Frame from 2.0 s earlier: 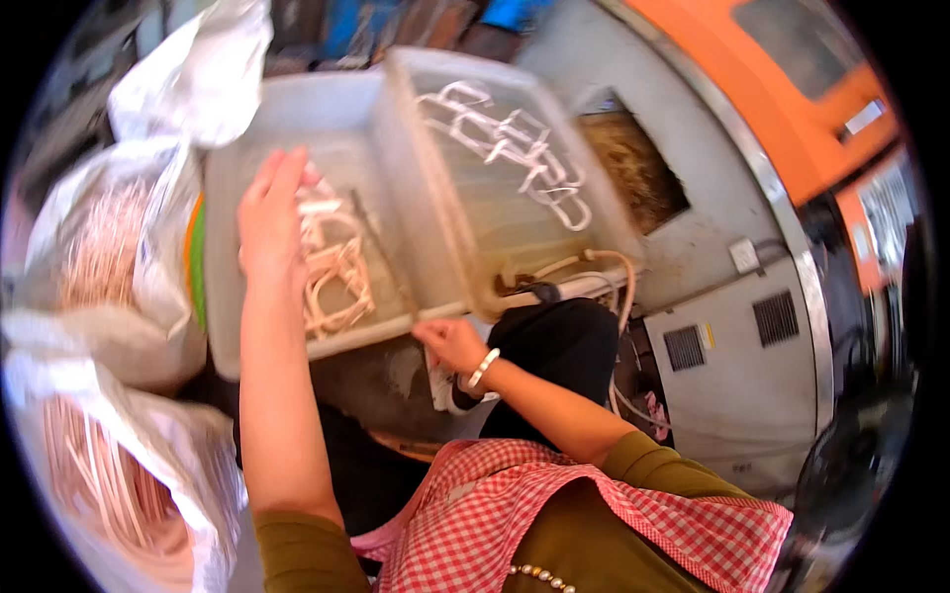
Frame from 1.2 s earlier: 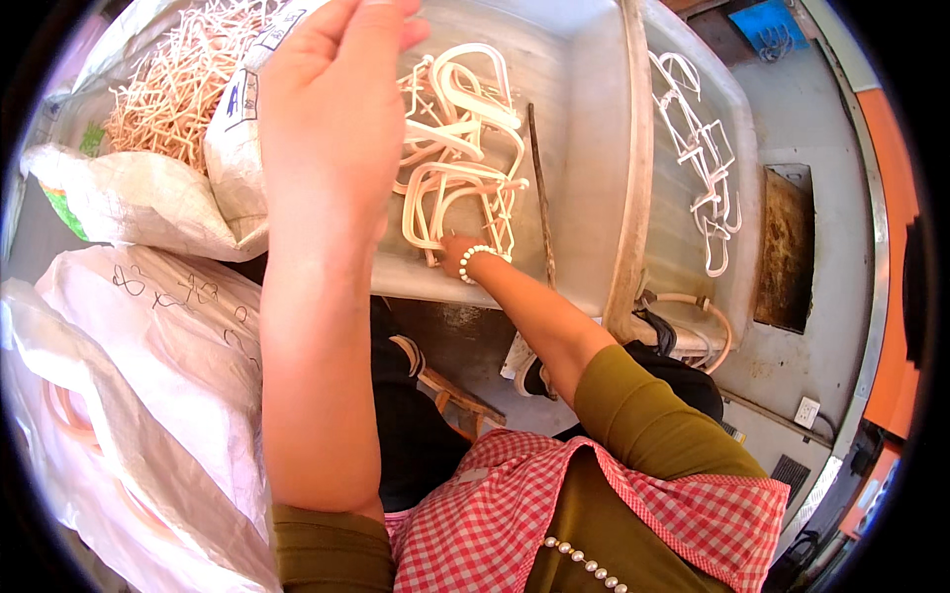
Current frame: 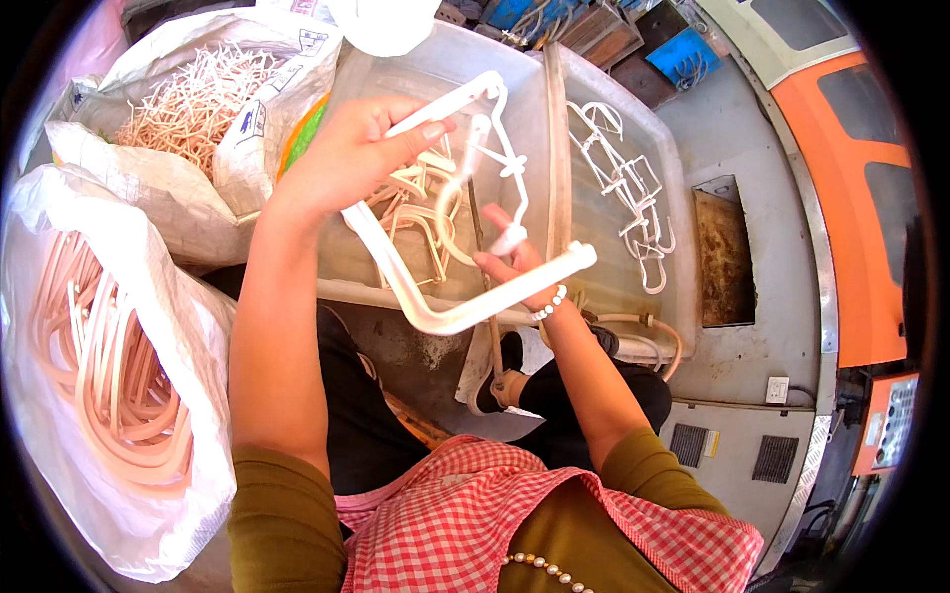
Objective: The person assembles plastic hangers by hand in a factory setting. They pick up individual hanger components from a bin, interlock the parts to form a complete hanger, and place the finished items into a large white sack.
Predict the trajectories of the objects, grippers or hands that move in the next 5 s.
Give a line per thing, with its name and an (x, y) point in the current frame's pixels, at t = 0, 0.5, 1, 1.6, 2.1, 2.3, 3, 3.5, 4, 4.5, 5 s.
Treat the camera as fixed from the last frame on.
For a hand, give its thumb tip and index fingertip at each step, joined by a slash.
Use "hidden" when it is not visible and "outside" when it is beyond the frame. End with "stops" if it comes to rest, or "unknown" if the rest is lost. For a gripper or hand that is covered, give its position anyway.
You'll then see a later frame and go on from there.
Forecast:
bunch of pale pink U-shaped plastic hanger parts: (438, 222) (459, 195) (484, 208) (488, 231) (473, 226) (473, 240) (489, 244) (468, 238) (344, 157) (308, 133) (356, 126)
pale pink plastic hanger part pair: hidden hidden hidden hidden hidden hidden hidden hidden (413, 234) (421, 255) (419, 220)
thin plastic sprue: (508, 156) (504, 155) (447, 130) (444, 154) (564, 159) (501, 219) (580, 138) (642, 220) hidden hidden hidden
left hand: (438, 130)/(446, 128) (463, 155)/(456, 164) (519, 192)/(521, 192) (526, 230)/(530, 224) (511, 217)/(513, 228) (503, 222)/(511, 223) (531, 229)/(537, 238) (516, 220)/(508, 226) (372, 101)/(381, 108) (318, 61)/(336, 72) (396, 76)/(403, 78)
right hand: (475, 261)/(482, 216) (611, 208)/(604, 208) (529, 173)/(501, 169) (544, 143)/(483, 161) (558, 161)/(563, 142) (487, 216)/(481, 197) (610, 120)/(590, 126) (646, 224)/(608, 194) (415, 46)/(410, 42) (377, 251)/(393, 247) (424, 242)/(417, 236)

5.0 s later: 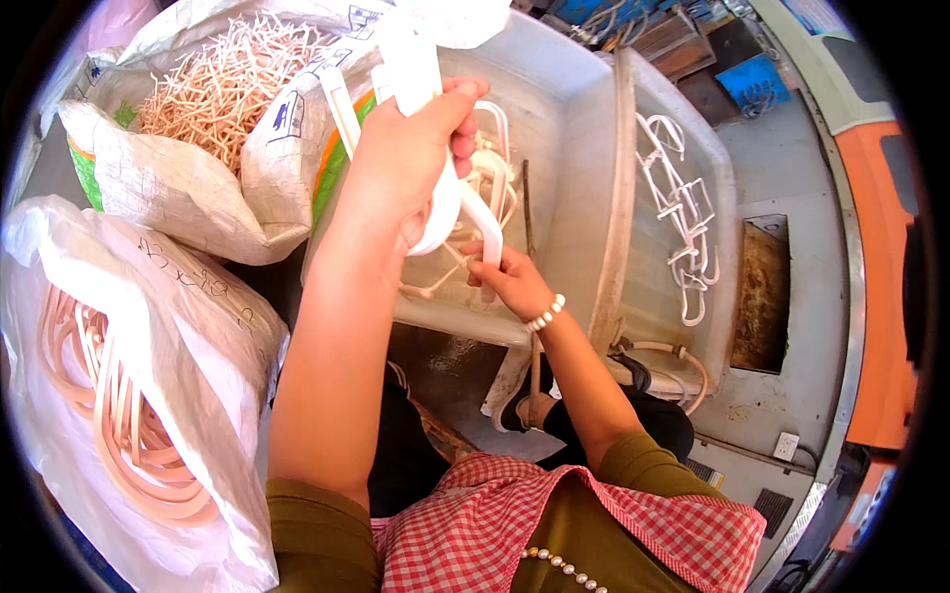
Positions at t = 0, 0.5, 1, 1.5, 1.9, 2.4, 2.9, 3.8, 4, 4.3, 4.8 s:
bunch of pale pink U-shaped plastic hanger parts: (416, 141) (468, 232) (526, 296) (530, 311) (495, 237) (479, 222) (523, 237) (492, 260) (512, 248) (538, 265) (463, 174)
pale pink plastic hanger part pair: (472, 237) (535, 257) (565, 355) (533, 332) (592, 258) (678, 239) (571, 248) hidden hidden hidden hidden
thin plastic sprue: hidden (597, 182) (614, 213) (639, 267) (622, 190) (547, 130) (539, 134) (617, 250) (663, 171) (655, 160) (639, 308)
left hand: (476, 93)/(482, 92) (490, 134)/(507, 181) (565, 280)/(586, 260) (509, 329)/(545, 313) (532, 283)/(546, 263) (545, 208)/(541, 197) (579, 227)/(573, 198) (569, 272)/(572, 253) (579, 257)/(573, 238) (592, 289)/(596, 258) (535, 269)/(545, 239)
right hand: (476, 266)/(469, 258) (592, 320)/(572, 310) (617, 280)/(624, 243) (562, 226)/(583, 172) (647, 233)/(654, 222) (666, 237)/(671, 240) (592, 208)/(560, 184) (597, 243)/(596, 220) (678, 191)/(683, 161) (627, 207)/(658, 171) (569, 316)/(557, 331)

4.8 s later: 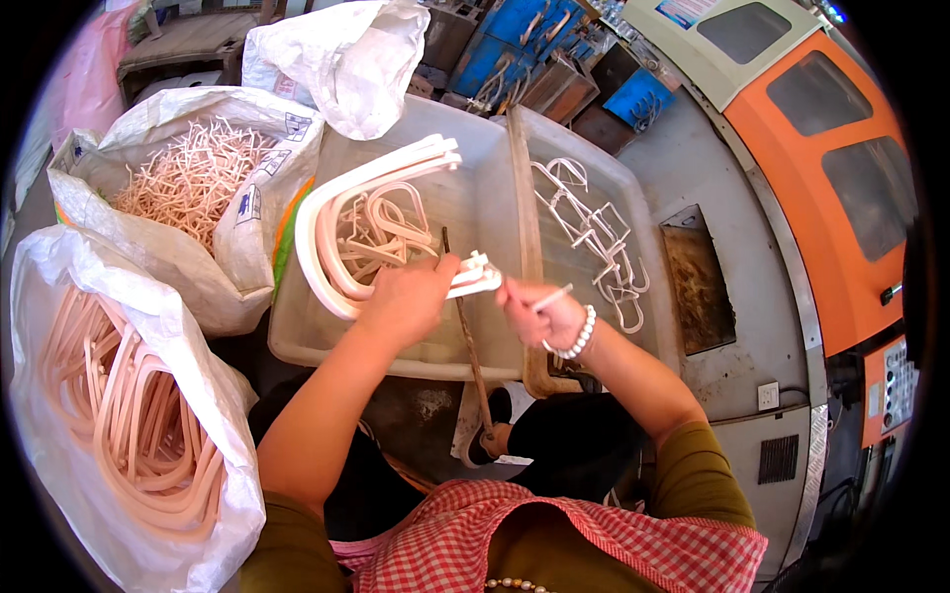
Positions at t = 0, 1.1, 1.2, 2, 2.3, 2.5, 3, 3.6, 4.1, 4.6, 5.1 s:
bunch of pale pink U-shaped plastic hanger parts: (378, 230) (294, 213) (296, 212) (330, 229) (399, 251) (407, 255) (409, 261) (390, 259) (332, 248) (371, 258) (398, 256)
pale pink plastic hanger part pair: (389, 222) (397, 219) (397, 220) (459, 233) (438, 230) (444, 232) (468, 231) (488, 231) (466, 289) (470, 237) (431, 213)
thin plastic sprue: hidden hidden hidden (415, 196) hidden hidden hidden (442, 201) hidden hidden hidden
left hand: (446, 290)/(448, 266) (296, 163)/(291, 164) (299, 162)/(294, 164) (356, 181)/(348, 182) (401, 198)/(422, 201) (417, 212)/(432, 213) (403, 265)/(417, 250) (398, 287)/(401, 274) (376, 221)/(370, 214) (407, 225)/(404, 213) (433, 232)/(425, 207)
right hand: (481, 320)/(477, 336) (382, 270)/(386, 245) (382, 275)/(385, 248) (494, 222)/(484, 227) (449, 256)/(444, 241) (455, 275)/(448, 259) (490, 249)/(501, 196) (490, 235)/(497, 231) (453, 270)/(455, 281) (464, 233)/(456, 230) (448, 229)/(441, 200)

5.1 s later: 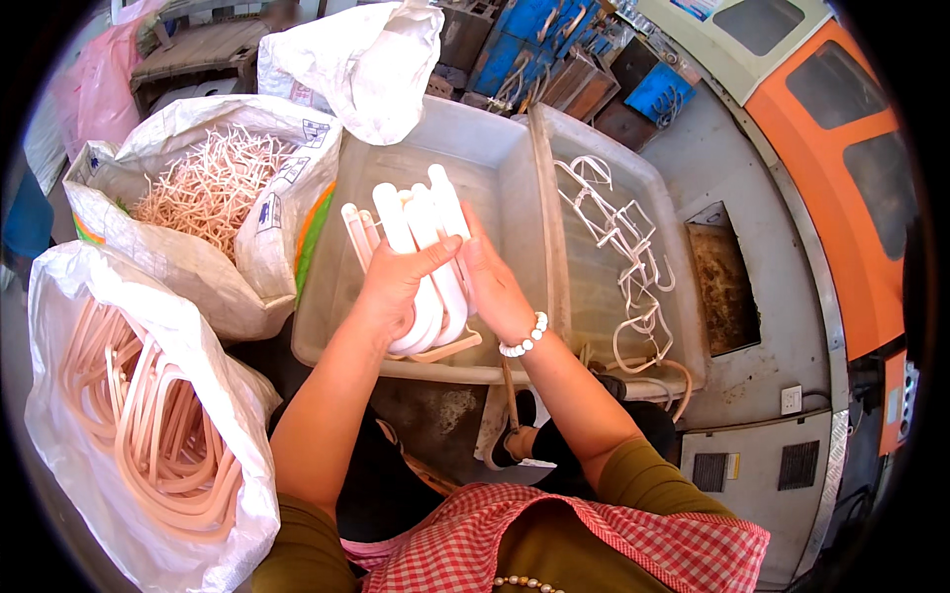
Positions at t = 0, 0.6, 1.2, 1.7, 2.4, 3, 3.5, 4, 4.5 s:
bunch of pale pink U-shaped plastic hanger parts: (419, 264) (420, 234) (422, 233) (440, 272) (385, 253) (399, 260) (414, 264) (371, 246) (374, 234)
pale pink plastic hanger part pair: (450, 222) hidden hidden (481, 268) (543, 253) (548, 281) (566, 269) (572, 242) (552, 282)
thin plastic sprue: hidden (487, 187) (471, 181) (484, 184) (500, 188) (499, 192) (498, 206) (619, 163) (591, 182)
left hand: (453, 240)/(445, 213) (494, 294)/(485, 246) (489, 273)/(473, 234) (471, 259)/(468, 241) (430, 230)/(422, 222) (428, 231)/(426, 216) (432, 243)/(430, 221) (429, 237)/(420, 210) (461, 273)/(443, 234)
right hand: (468, 236)/(461, 206) (508, 186)/(484, 189) (521, 197)/(491, 191) (456, 293)/(442, 274) (564, 259)/(545, 254) (592, 245)/(561, 235) (543, 232)/(544, 195) (579, 196)/(578, 195) (571, 209)/(566, 224)

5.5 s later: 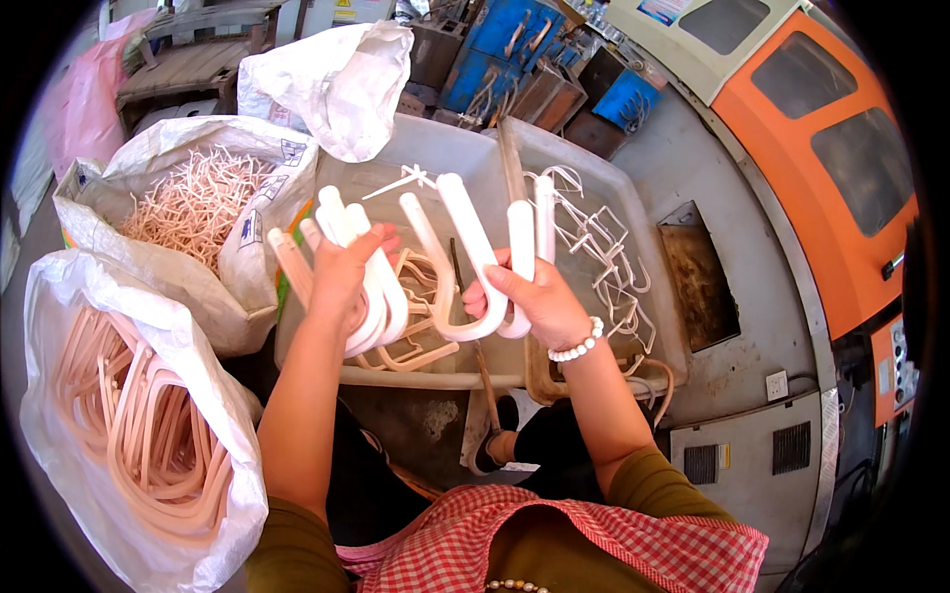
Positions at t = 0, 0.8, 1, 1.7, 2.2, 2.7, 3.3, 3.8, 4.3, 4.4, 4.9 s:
bunch of pale pink U-shaped plastic hanger parts: (353, 274) (410, 286) (408, 287) (395, 282) (415, 296) (391, 282) (433, 288) (447, 298) (450, 314) (455, 309) (410, 322)
pale pink plastic hanger part pair: (482, 259) (447, 284) (445, 284) hidden hidden hidden hidden hidden hidden hidden hidden
thin plastic sprue: (408, 178) (413, 195) (415, 198) (513, 193) (786, 239) hidden hidden hidden hidden hidden hidden
left hand: (385, 228)/(382, 222) (445, 264)/(443, 239) (448, 268)/(444, 244) (443, 270)/(434, 245) (463, 279)/(451, 249) (417, 242)/(410, 230) (428, 250)/(425, 237) (387, 223)/(454, 241) (444, 319)/(493, 285) (466, 323)/(496, 292) (439, 309)/(440, 283)
right hand: (496, 269)/(483, 272) (428, 294)/(440, 270) (426, 297)/(441, 276) (524, 177)/(501, 173) (795, 238)/(782, 184) (409, 262)/(402, 248) (478, 296)/(470, 288) (510, 329)/(494, 319) (472, 339)/(457, 329) (475, 332)/(461, 325) (535, 320)/(532, 287)

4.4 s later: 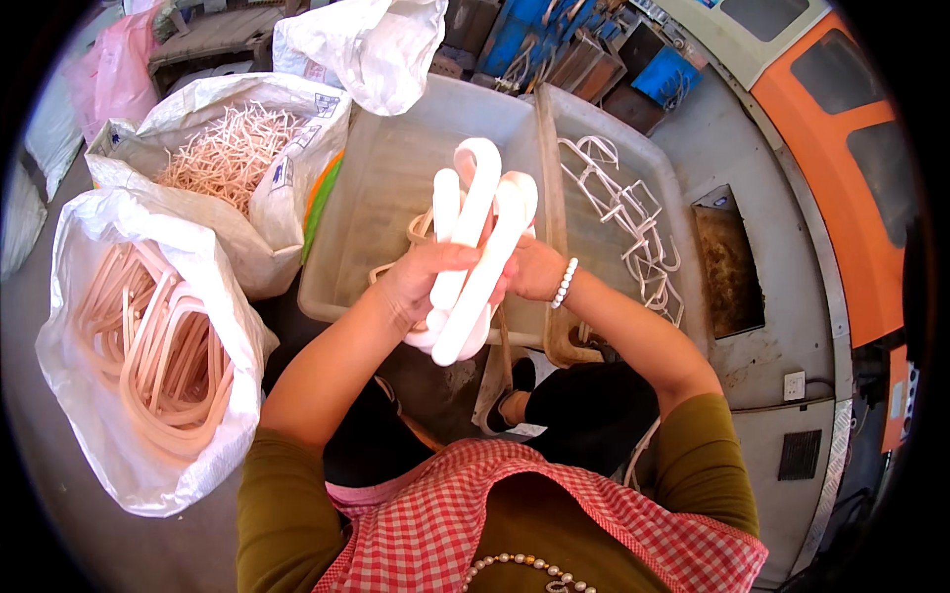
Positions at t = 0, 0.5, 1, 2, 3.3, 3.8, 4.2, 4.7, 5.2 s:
bunch of pale pink U-shaped plastic hanger parts: (472, 252) (424, 257) (425, 263) (437, 263) (52, 294) (96, 295) (109, 286) (113, 251) (116, 260)
large white sack of finished hanger parts: (151, 348) (151, 348) (151, 348) (151, 348) (158, 342) (150, 323) (162, 320) (161, 296) (167, 314)
left hand: (475, 256)/(510, 234) (453, 245)/(457, 223) (462, 245)/(454, 220) (471, 265)/(479, 249) (88, 347)/(87, 276) (138, 312)/(143, 275) (154, 320)/(158, 279) (172, 304)/(178, 265) (183, 303)/(171, 275)
right hand: (493, 281)/(479, 272) (553, 273)/(550, 237) (459, 319)/(464, 286) (506, 302)/(503, 297) (181, 201)/(185, 199) (158, 177)/(167, 156) (128, 112)/(147, 140) (84, 134)/(94, 131) (138, 275)/(129, 263)

